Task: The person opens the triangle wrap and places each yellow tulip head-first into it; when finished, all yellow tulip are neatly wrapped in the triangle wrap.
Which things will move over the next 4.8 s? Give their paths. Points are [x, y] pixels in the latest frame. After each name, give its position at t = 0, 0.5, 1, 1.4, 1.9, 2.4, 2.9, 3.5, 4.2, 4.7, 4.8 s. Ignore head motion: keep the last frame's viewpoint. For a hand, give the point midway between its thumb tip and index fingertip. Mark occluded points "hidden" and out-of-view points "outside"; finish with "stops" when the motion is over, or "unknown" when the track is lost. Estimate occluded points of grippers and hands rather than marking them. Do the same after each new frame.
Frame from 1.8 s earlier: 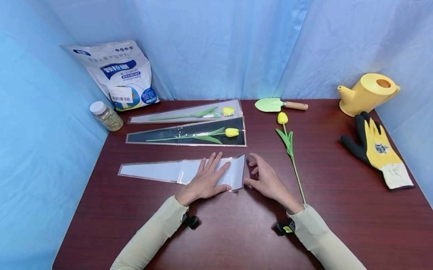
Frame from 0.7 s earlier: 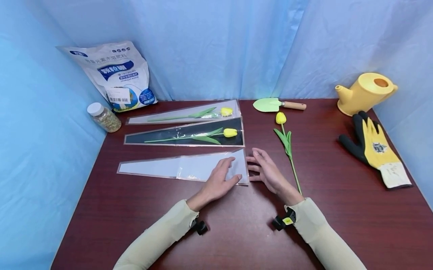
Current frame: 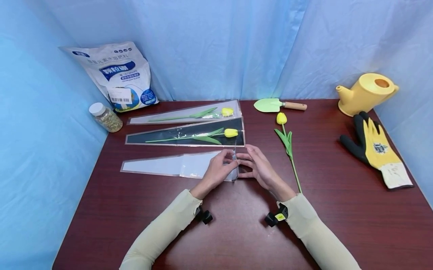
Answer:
right hand: [250, 146] [247, 145] [247, 147] [246, 145] [246, 146] [250, 153] [250, 155] [249, 153] [251, 153] [256, 148] [260, 148]

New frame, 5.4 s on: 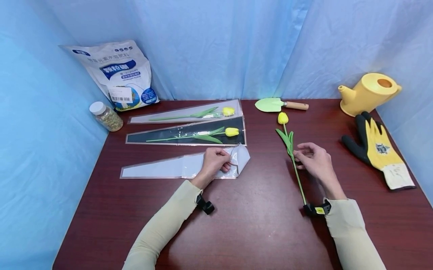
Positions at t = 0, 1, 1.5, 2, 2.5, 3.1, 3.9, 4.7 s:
yellow tulip with green stem: [292, 154] [293, 156] [292, 156] [296, 154] [299, 152] [305, 147] [312, 141] [322, 135]
right hand: [296, 148] [295, 168] [297, 167] [299, 165] [299, 161] [301, 156] [304, 146] [311, 136]

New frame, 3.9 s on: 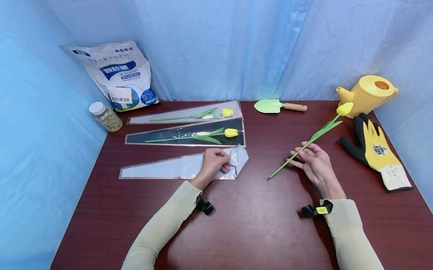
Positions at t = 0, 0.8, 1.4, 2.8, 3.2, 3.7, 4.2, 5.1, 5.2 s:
yellow tulip with green stem: [311, 142] [320, 136] [319, 133] [305, 138] [294, 141] [292, 140] [284, 143] [275, 145] [271, 145]
right hand: [302, 147] [310, 137] [308, 132] [295, 137] [284, 141] [280, 142] [274, 143] [271, 142] [268, 143]

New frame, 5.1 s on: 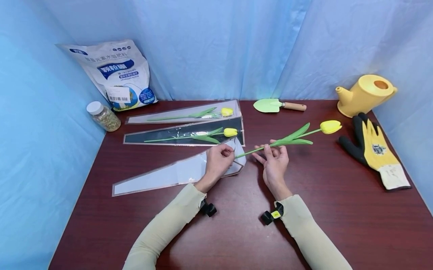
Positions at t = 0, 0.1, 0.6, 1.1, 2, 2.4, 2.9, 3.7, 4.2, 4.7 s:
yellow tulip with green stem: [275, 145] [270, 145] [266, 146] [260, 147] [249, 150] [248, 150] [243, 152] [239, 152] [233, 154] [227, 156]
right hand: [271, 142] [268, 142] [271, 140] [269, 140] [261, 143] [268, 141] [262, 144] [263, 145] [261, 145] [256, 147]

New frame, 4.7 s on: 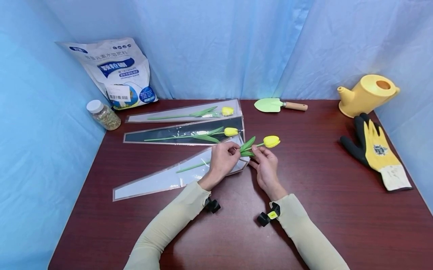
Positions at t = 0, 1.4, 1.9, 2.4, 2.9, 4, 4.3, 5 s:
white triangular flower wrap: [185, 172] [189, 167] [194, 162] stops
yellow tulip with green stem: [227, 155] [228, 154] [231, 152] [231, 150] [228, 151] [218, 155] [215, 156] [211, 157]
left hand: [242, 149] [234, 140] [232, 153] [228, 152] stops
right hand: [257, 147] [258, 147] [262, 146] [263, 144] [273, 139] [264, 140] [263, 142] [262, 146]

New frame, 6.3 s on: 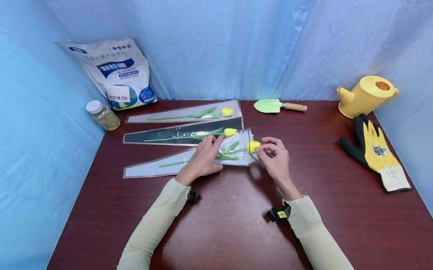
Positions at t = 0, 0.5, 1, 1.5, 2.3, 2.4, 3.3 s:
yellow tulip with green stem: [210, 156] [211, 156] [210, 156] [203, 158] [198, 159] [197, 159] [189, 158]
right hand: [259, 150] [259, 150] [267, 141] [262, 143] [255, 147] [254, 147] [248, 165]

